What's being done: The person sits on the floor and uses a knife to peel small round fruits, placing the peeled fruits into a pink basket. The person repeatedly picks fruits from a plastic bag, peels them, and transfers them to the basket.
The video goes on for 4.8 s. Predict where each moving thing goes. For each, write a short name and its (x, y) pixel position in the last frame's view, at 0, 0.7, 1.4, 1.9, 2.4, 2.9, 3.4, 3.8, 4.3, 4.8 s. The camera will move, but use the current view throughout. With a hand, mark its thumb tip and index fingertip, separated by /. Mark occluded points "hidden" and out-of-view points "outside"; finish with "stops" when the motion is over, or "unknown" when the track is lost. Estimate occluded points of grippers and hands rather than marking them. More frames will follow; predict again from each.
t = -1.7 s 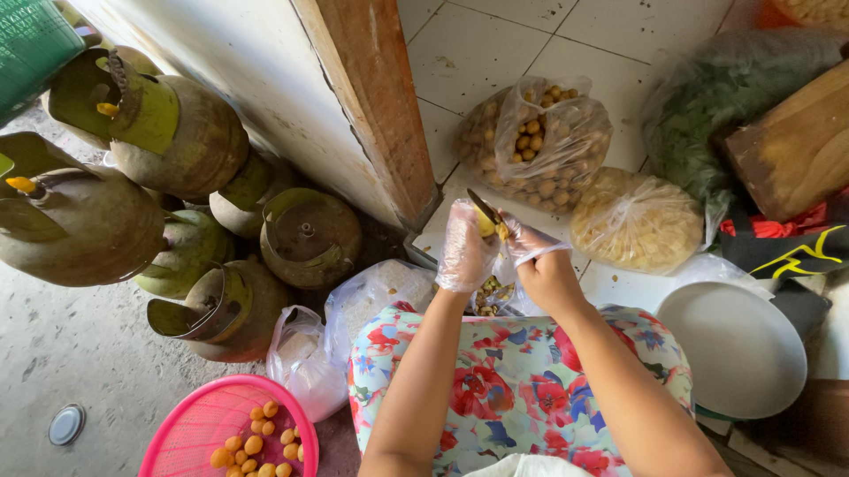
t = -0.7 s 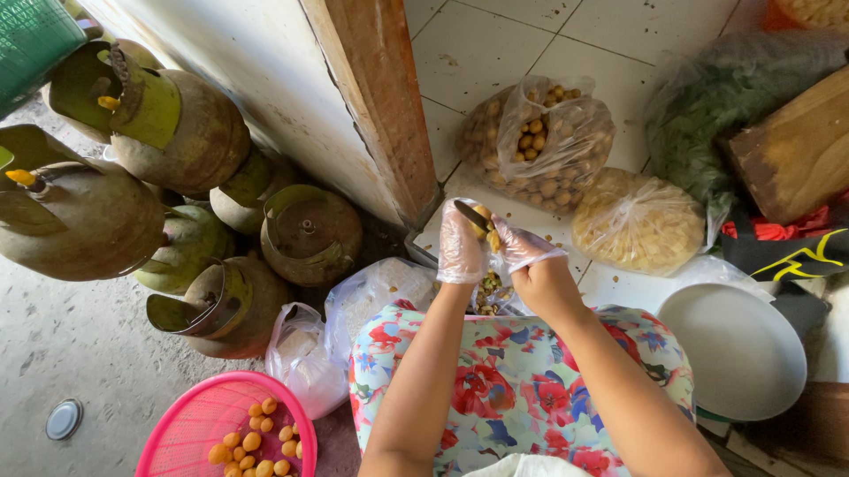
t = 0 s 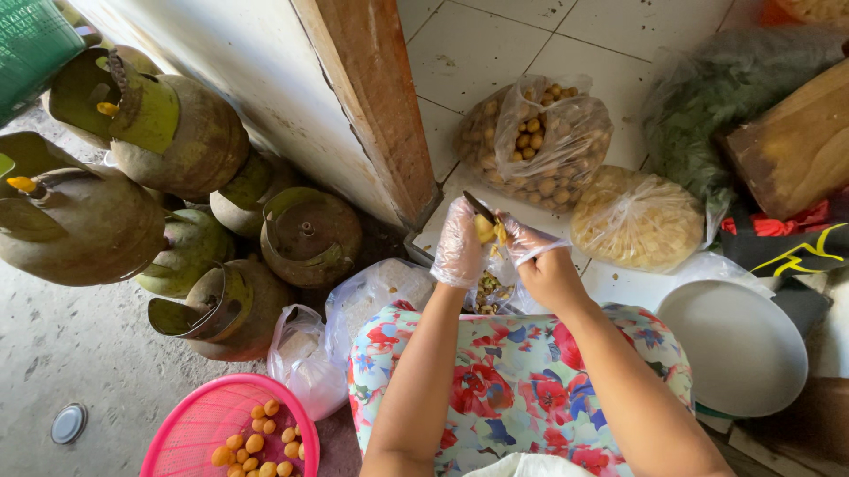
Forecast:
small dark-bladed knife: (482, 209) (490, 203) (465, 220) (470, 218) (471, 219) (472, 217) (492, 198) (476, 214) (482, 208) (486, 212)
small round yellow-brown fruit: (484, 228) (497, 237) (473, 206) (473, 209) (474, 211) (478, 214) (502, 228) (481, 210) (490, 227) (486, 227)
left hand: (471, 212)/(487, 210) (480, 208)/(495, 219) (450, 200)/(476, 195) (473, 220)/(474, 200) (463, 203)/(475, 207) (469, 205)/(479, 207) (491, 213)/(495, 211) (474, 211)/(483, 207) (476, 231)/(477, 210) (472, 223)/(472, 206)
right hand: (513, 245)/(503, 218) (519, 242)/(506, 217) (508, 253)/(488, 223) (512, 252)/(492, 221) (511, 253)/(491, 220) (513, 252)/(493, 218) (529, 237)/(514, 212) (519, 253)/(501, 223) (520, 246)/(506, 226) (521, 253)/(509, 239)

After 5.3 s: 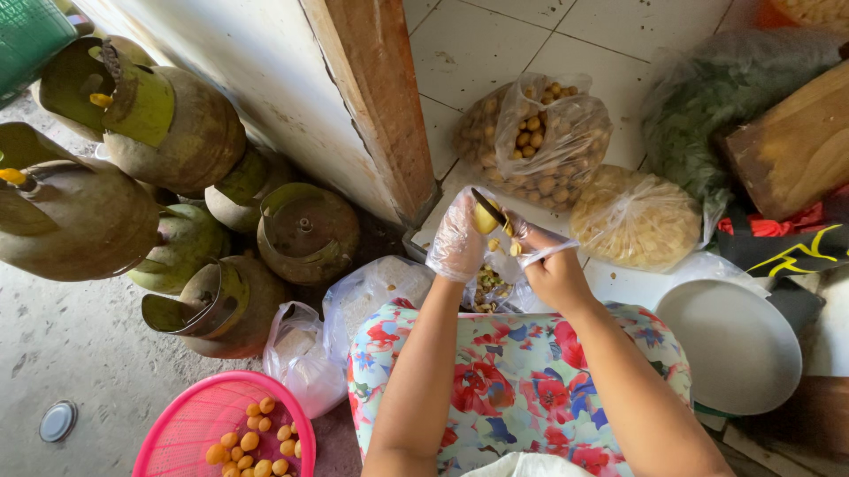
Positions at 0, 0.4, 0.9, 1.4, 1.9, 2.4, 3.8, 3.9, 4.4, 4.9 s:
small dark-bladed knife: (490, 208) (475, 216) (501, 205) (469, 214) (463, 214) (481, 192) (472, 206) (476, 203) (460, 217) (468, 208)
small round yellow-brown fruit: (486, 219) (481, 210) (470, 202) (476, 206) (475, 211) (484, 218) (479, 224) (481, 223) (469, 212) (475, 220)
left hand: (476, 217)/(483, 200) (475, 203)/(486, 207) (452, 194)/(471, 196) (496, 219)/(483, 209) (483, 209)/(480, 208) (487, 225)/(486, 211) (478, 215)/(478, 204) (482, 218)/(485, 199) (451, 197)/(462, 204) (453, 198)/(469, 205)
right hand: (524, 251)/(511, 220) (515, 251)/(500, 222) (533, 238)/(522, 202) (507, 246)/(491, 214) (499, 247)/(485, 216) (507, 222)/(501, 202) (505, 240)/(493, 213) (504, 240)/(495, 213) (501, 249)/(484, 220) (503, 244)/(489, 212)

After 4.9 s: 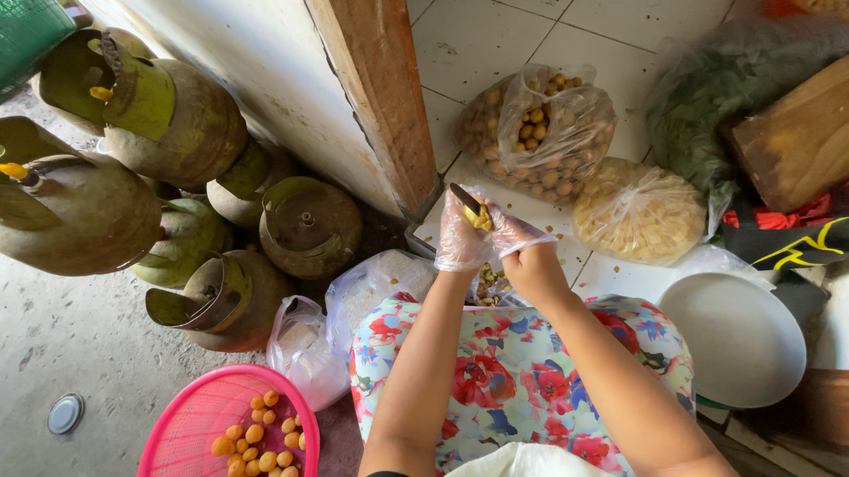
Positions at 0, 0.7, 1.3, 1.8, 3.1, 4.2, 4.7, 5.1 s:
small dark-bladed knife: (468, 201) (497, 187) (495, 202) (503, 189) (445, 225) (456, 227) (443, 232) (446, 235)
small round yellow-brown fruit: (475, 213) (466, 191) (443, 208) (435, 219) (449, 215) (464, 227) (454, 225) (458, 232)
left hand: (453, 191)/(469, 198) (458, 188)/(467, 185) (471, 220)/(460, 208) (460, 228)/(456, 220) (484, 234)/(470, 228) (489, 240)/(478, 222) (469, 235)/(464, 218) (480, 228)/(464, 221)
right hand: (504, 237)/(490, 205) (538, 229)/(512, 197) (532, 247)/(506, 215) (535, 227)/(519, 197) (492, 263)/(465, 222) (492, 258)/(483, 236) (491, 269)/(469, 233) (482, 270)/(469, 237)

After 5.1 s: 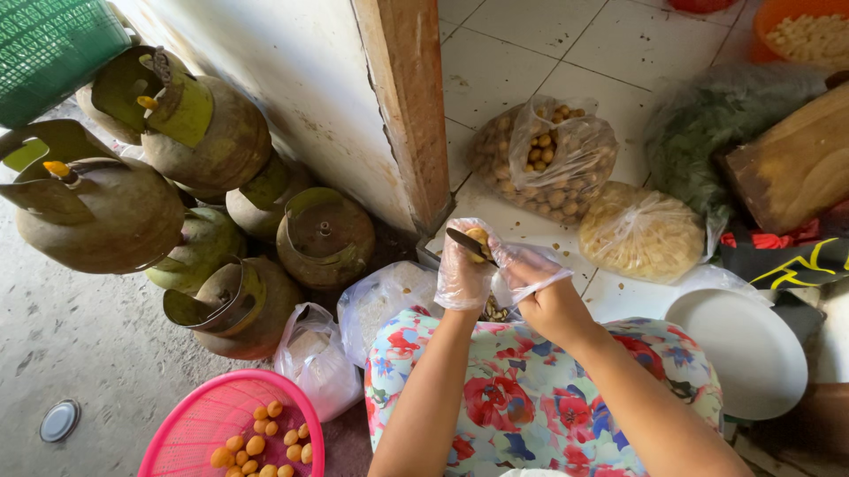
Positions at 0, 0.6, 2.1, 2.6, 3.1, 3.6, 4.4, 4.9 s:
small dark-bladed knife: (470, 244) (481, 227) (472, 238) (495, 212) (486, 226) (489, 219) (481, 225) (468, 236)
small round yellow-brown fruit: (478, 244) (488, 248) (480, 227) (509, 243) (495, 236) (490, 239) (482, 231) (477, 229)
left hand: (499, 241)/(484, 233) (493, 248)/(492, 233) (501, 245)/(486, 228) (504, 259)/(505, 241) (496, 248)/(498, 221) (481, 226)/(486, 221) (459, 218)/(480, 219) (480, 227)/(480, 227)
right hand: (504, 278)/(492, 246) (515, 265)/(504, 236) (509, 269)/(495, 236) (531, 255)/(518, 226) (525, 263)/(512, 235) (525, 261)/(511, 230) (514, 260)/(504, 233) (503, 261)/(489, 233)

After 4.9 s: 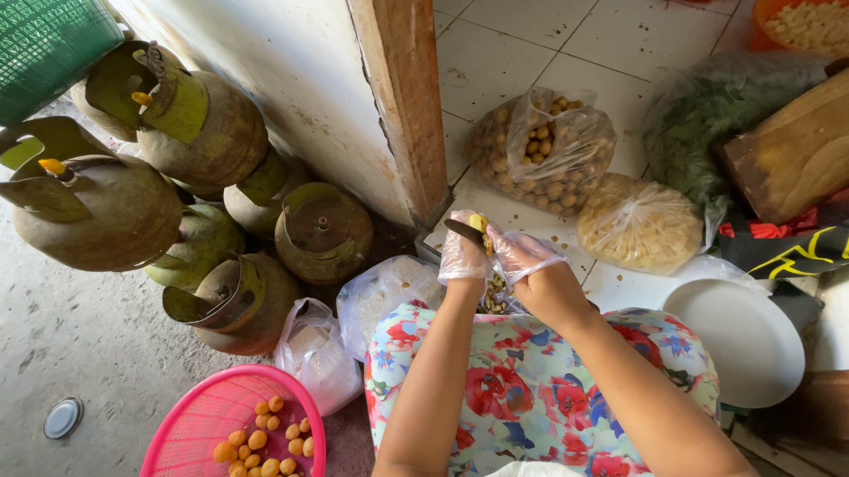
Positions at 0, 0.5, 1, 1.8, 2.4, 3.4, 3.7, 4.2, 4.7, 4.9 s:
small dark-bladed knife: (467, 232) (498, 206) (495, 210) (485, 216) (497, 205) (490, 205) (472, 224) (484, 211) (495, 203) (504, 200)
small round yellow-brown fruit: (476, 224) (483, 226) (487, 214) (491, 214) (495, 219) (498, 233) (480, 226) (490, 235) (506, 240) (486, 214)
left hand: (480, 223)/(480, 222) (496, 222)/(491, 212) (488, 216)/(494, 204) (489, 213)/(500, 221) (505, 215)/(512, 218) (484, 229)/(491, 227) (487, 229)/(479, 218) (490, 241)/(484, 223) (490, 224)/(498, 224) (498, 225)/(494, 205)
right hand: (503, 258)/(489, 229) (528, 248)/(516, 220) (523, 247)/(515, 225) (522, 251)/(510, 220) (530, 247)/(522, 221) (521, 241)/(509, 216) (508, 258)/(493, 226) (516, 248)/(499, 217) (524, 244)/(510, 215) (529, 240)/(522, 215)

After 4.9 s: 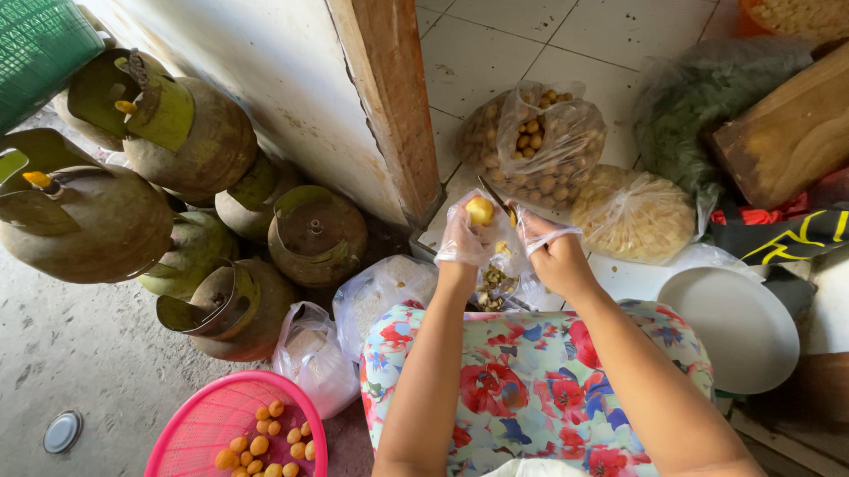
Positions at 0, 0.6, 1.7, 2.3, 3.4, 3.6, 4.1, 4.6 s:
small dark-bladed knife: (495, 196) (476, 215) (479, 214) (477, 214) (475, 212) (474, 211) (497, 187) (471, 218)
small round yellow-brown fruit: (479, 211) (480, 211) (481, 212) (480, 209) (482, 207) (484, 207) (503, 218) (478, 212)
left hand: (491, 221)/(486, 201) (495, 231)/(493, 223) (484, 227)/(489, 211) (496, 220)/(490, 216) (497, 223)/(498, 209) (497, 218)/(497, 213) (494, 219)/(500, 203) (492, 216)/(480, 203)
right hand: (522, 235)/(514, 210) (521, 248)/(498, 215) (516, 246)/(501, 219) (517, 249)/(501, 221) (508, 241)/(496, 210) (511, 240)/(497, 209) (526, 222)/(518, 204) (521, 254)/(499, 221)

